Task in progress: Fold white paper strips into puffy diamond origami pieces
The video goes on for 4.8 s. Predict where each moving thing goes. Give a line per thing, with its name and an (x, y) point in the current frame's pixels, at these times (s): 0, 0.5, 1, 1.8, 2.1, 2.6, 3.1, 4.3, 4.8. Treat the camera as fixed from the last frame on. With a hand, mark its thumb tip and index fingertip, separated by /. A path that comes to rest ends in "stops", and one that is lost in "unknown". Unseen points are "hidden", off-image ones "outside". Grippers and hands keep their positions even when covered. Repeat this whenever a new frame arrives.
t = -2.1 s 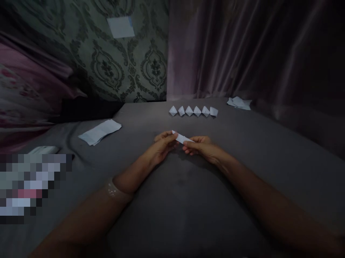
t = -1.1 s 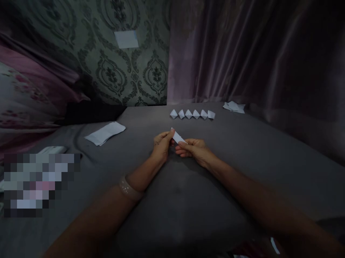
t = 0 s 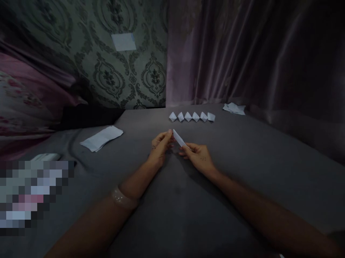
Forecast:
white diamond origami piece: (179, 139) (183, 145) (183, 148) (186, 152) (184, 149) (180, 141) (183, 146) (185, 153) (185, 152)
left hand: (174, 131)/(174, 134) (183, 140)/(182, 136) (181, 145)/(185, 141) (187, 145)/(188, 147) (182, 142)/(183, 143) (173, 137)/(175, 134) (178, 144)/(179, 142) (178, 152)/(182, 148) (179, 149)/(186, 150)
right hand: (182, 146)/(177, 143) (183, 143)/(181, 145) (187, 144)/(185, 146) (185, 144)/(183, 145) (188, 138)/(186, 141) (181, 149)/(180, 149) (188, 147)/(186, 151) (192, 151)/(186, 150) (189, 153)/(185, 151)

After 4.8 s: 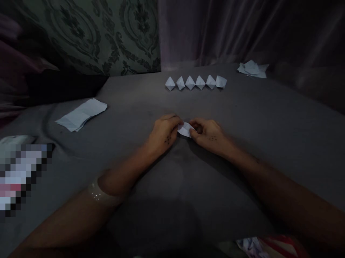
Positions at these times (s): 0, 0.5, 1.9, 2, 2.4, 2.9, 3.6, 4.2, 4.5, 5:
white diamond origami piece: (185, 130) (182, 124) (181, 129) (181, 129) (181, 131) (182, 132) (178, 118) (183, 125) (175, 122) (174, 123)
left hand: (177, 127)/(187, 127) (183, 122)/(186, 125) (179, 133)/(179, 131) (179, 133)/(180, 130) (180, 134)/(180, 128) (180, 134)/(179, 130) (175, 116)/(175, 115) (175, 127)/(180, 124) (170, 123)/(175, 121) (174, 118)/(176, 120)
right hand: (191, 131)/(186, 128) (187, 131)/(179, 128) (184, 134)/(184, 133) (183, 134)/(183, 132) (184, 132)/(181, 129) (184, 126)/(180, 127) (182, 121)/(180, 127) (191, 126)/(189, 128) (186, 131)/(180, 122) (188, 130)/(178, 129)

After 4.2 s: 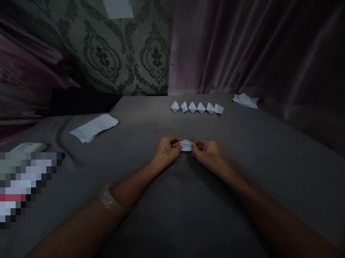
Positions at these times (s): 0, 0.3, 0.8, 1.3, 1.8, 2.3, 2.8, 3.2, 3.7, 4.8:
white diamond origami piece: (185, 145) (179, 142) (178, 142) (162, 126) (163, 105) (161, 105) (161, 103) (161, 105) (161, 104) (164, 107)
left hand: (178, 146)/(183, 143) (174, 142)/(178, 140) (178, 138)/(180, 140) (156, 116)/(159, 126) (151, 118)/(155, 124) (153, 121)/(154, 125) (153, 121)/(154, 125) (153, 122)/(154, 125) stops
right hand: (192, 146)/(190, 148) (188, 151)/(183, 142) (190, 150)/(181, 148) (170, 131)/(168, 132) (166, 110)/(166, 112) (165, 109)/(165, 109) (163, 110)/(164, 110) (160, 119)/(160, 120) (163, 112)/(161, 109) (161, 129)/(161, 129)

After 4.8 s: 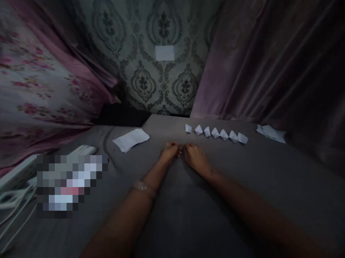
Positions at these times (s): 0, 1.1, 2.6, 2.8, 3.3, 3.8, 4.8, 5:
white paper sheet: (131, 140) (133, 137) (199, 160) (211, 182) (202, 183) (201, 186) (202, 185) (203, 179)
left hand: (179, 144)/(180, 146) (141, 143)/(133, 135) (194, 156)/(192, 150) (207, 175)/(203, 176) (196, 159)/(194, 163) (190, 164)/(189, 161) (186, 188)/(195, 184) (190, 182)/(193, 182)
right hand: (186, 150)/(185, 150) (191, 174)/(187, 169) (220, 152)/(203, 157) (213, 167)/(210, 168) (207, 170)/(206, 175) (211, 174)/(210, 166) (218, 212)/(208, 185) (220, 218)/(207, 185)

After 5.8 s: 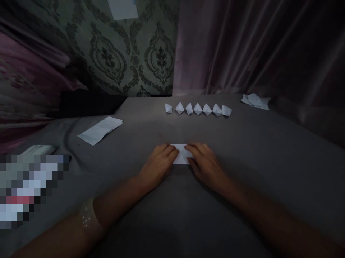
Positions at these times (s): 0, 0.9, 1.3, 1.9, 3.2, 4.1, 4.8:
left hand: (176, 159)/(180, 154) (167, 161)/(170, 153) (170, 157)/(172, 147) (173, 150)/(172, 135) (179, 147)/(178, 150) (176, 160)/(183, 158) (176, 159)/(181, 160)
right hand: (191, 158)/(183, 149) (189, 153)/(187, 153) (190, 153)/(186, 148) (186, 154)/(186, 138) (190, 150)/(189, 152) (192, 155)/(192, 147) (198, 161)/(187, 156)

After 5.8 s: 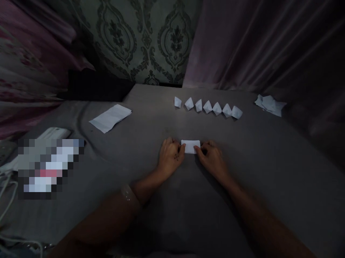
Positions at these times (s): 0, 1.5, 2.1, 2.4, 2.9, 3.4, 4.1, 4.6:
left hand: (185, 145)/(182, 152) (184, 143)/(180, 151) (184, 143)/(183, 140) (177, 150)/(186, 151) (166, 156)/(186, 152) (169, 157)/(183, 156) (184, 151)/(184, 150) (175, 152)/(183, 140)
right hand: (196, 146)/(199, 154) (196, 146)/(199, 153) (196, 146)/(194, 147) (198, 154)/(189, 150) (189, 165)/(183, 150) (194, 164)/(193, 152) (196, 152)/(199, 137) (195, 153)/(189, 152)

